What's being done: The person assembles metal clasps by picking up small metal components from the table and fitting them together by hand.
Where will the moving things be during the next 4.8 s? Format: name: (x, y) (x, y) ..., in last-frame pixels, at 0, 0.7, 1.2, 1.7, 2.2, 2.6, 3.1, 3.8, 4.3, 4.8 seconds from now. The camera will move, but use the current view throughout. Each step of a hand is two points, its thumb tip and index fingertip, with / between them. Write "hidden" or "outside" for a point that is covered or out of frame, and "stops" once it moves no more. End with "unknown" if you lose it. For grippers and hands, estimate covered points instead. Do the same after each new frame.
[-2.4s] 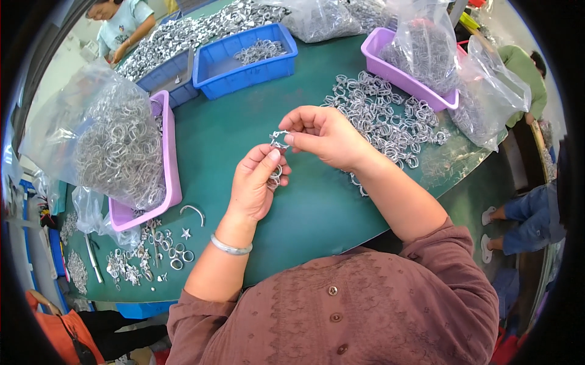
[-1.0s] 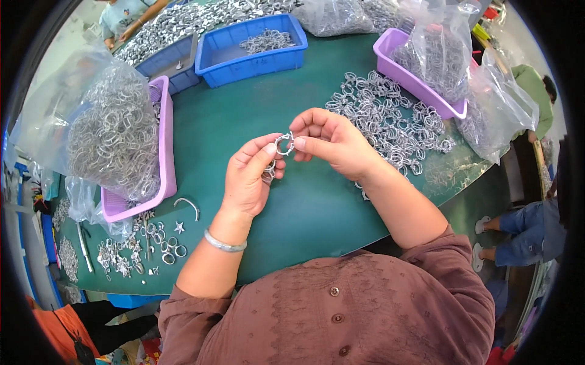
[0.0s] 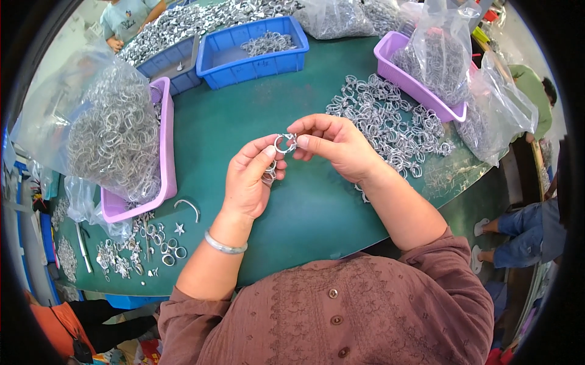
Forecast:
small bunch of silver rings: (269, 173) (269, 172) (268, 171) (276, 179) (280, 181) (275, 175) stops
left hand: (270, 147)/(279, 139) (268, 145)/(278, 139) (267, 144)/(278, 136) (279, 151)/(283, 150) (282, 152)/(289, 155) (275, 148)/(284, 150) (266, 144)/(280, 148) (266, 147)/(276, 128) (266, 150)/(277, 130) (267, 150)/(280, 132)
right hand: (301, 139)/(292, 133) (300, 142)/(295, 140) (300, 148)/(298, 141) (298, 151)/(295, 143) (304, 136)/(295, 132) (303, 135)/(294, 130) (302, 139)/(294, 127) (296, 153)/(292, 137) (295, 158)/(292, 134) (295, 161)/(296, 146)

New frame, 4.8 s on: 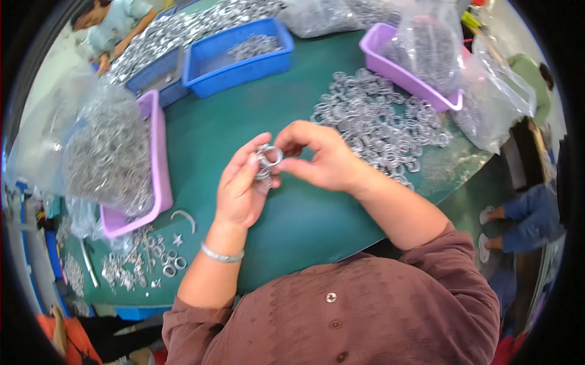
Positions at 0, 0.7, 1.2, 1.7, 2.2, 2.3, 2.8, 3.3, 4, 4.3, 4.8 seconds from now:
silver ornamented ring clasp: (270, 155) (266, 158) (264, 163) (63, 44) hidden hidden hidden hidden hidden hidden hidden
small bunch of silver rings: (263, 178) (263, 183) (263, 182) (58, 55) hidden hidden hidden hidden hidden hidden hidden
handful of silver ring clasps: hidden hidden hidden hidden hidden hidden hidden (344, 161) (302, 187) (300, 189) (317, 193)
left hand: (253, 157)/(266, 138) (249, 153)/(269, 140) (253, 152)/(266, 138) (73, 39)/(79, 16) (47, 86)/(47, 82) (53, 83)/(54, 79) (223, 162)/(223, 138) (327, 134)/(325, 111) (289, 191)/(282, 149) (288, 194)/(277, 151) (288, 201)/(287, 170)
right hand: (281, 166)/(281, 151) (281, 170)/(283, 153) (285, 162)/(286, 149) (280, 150)/(284, 145) (276, 149)/(279, 145) (278, 149)/(282, 144) (363, 102)/(359, 88) (375, 196)/(370, 182) (306, 191)/(294, 166) (303, 192)/(291, 179) (293, 159)/(286, 154)

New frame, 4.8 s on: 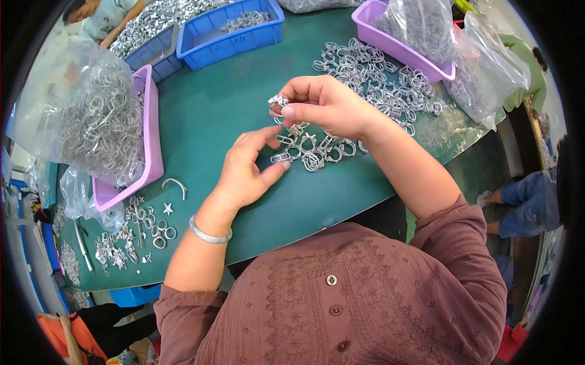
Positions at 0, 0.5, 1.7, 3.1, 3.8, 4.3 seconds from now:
silver ornamented ring clasp: (279, 102) (259, 131) (271, 137) (262, 125) (272, 123) (268, 126)
silver ornamented ring clasp: (281, 158) (275, 179) stops
left hand: (280, 162)/(279, 129) (256, 138)/(256, 113) (271, 146)/(267, 132) (258, 132)/(253, 120) (267, 133)/(263, 116) (266, 134)/(261, 117)
right hand: (284, 112)/(278, 109) (266, 121)/(260, 126) (282, 144)/(272, 128) (273, 133)/(264, 113) (280, 131)/(271, 111) (278, 133)/(270, 114)

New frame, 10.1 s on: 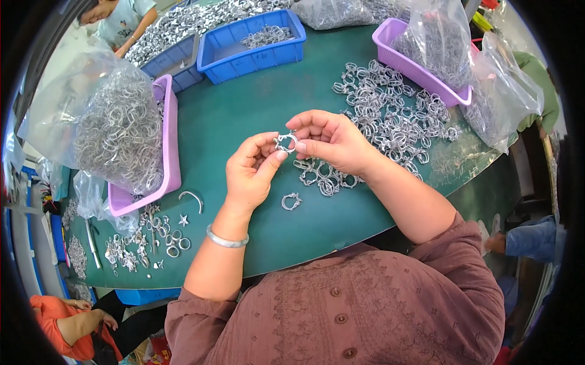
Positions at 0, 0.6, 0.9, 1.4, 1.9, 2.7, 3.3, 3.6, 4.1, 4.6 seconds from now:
left hand: (283, 152)/(279, 135) (285, 155)/(281, 136) (286, 157)/(284, 137) (288, 157)/(284, 135) (285, 155)/(283, 133) (284, 157)/(282, 133) (283, 155)/(279, 135) (282, 157)/(276, 136) (273, 153)/(267, 130) (269, 153)/(266, 133)
right hand: (300, 144)/(290, 129) (301, 140)/(294, 136) (300, 144)/(294, 139) (300, 142)/(294, 137) (300, 140)/(294, 136) (298, 149)/(294, 135) (297, 152)/(293, 136) (296, 154)/(296, 146) (305, 141)/(308, 132) (518, 54)/(523, 50)

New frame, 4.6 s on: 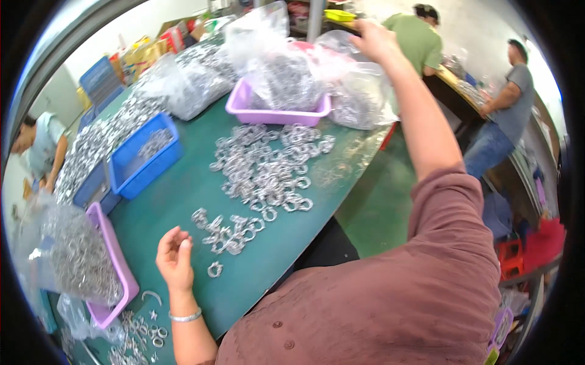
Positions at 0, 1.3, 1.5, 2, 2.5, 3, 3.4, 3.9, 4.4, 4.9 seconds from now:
interlocked pair of silver ring clasps: (199, 218) (199, 218) (199, 218) (199, 218) (199, 218) (199, 218) (199, 218) (196, 221) (191, 229) (188, 236)
right hand: (351, 34)/(357, 25) (326, 162)/(315, 147) (359, 154)/(355, 144) (369, 174)/(367, 167) (352, 176)/(348, 169) (344, 115)/(339, 104) (209, 193)/(195, 182) (209, 213)/(200, 210) (205, 226)/(199, 220) (198, 231)/(193, 225)

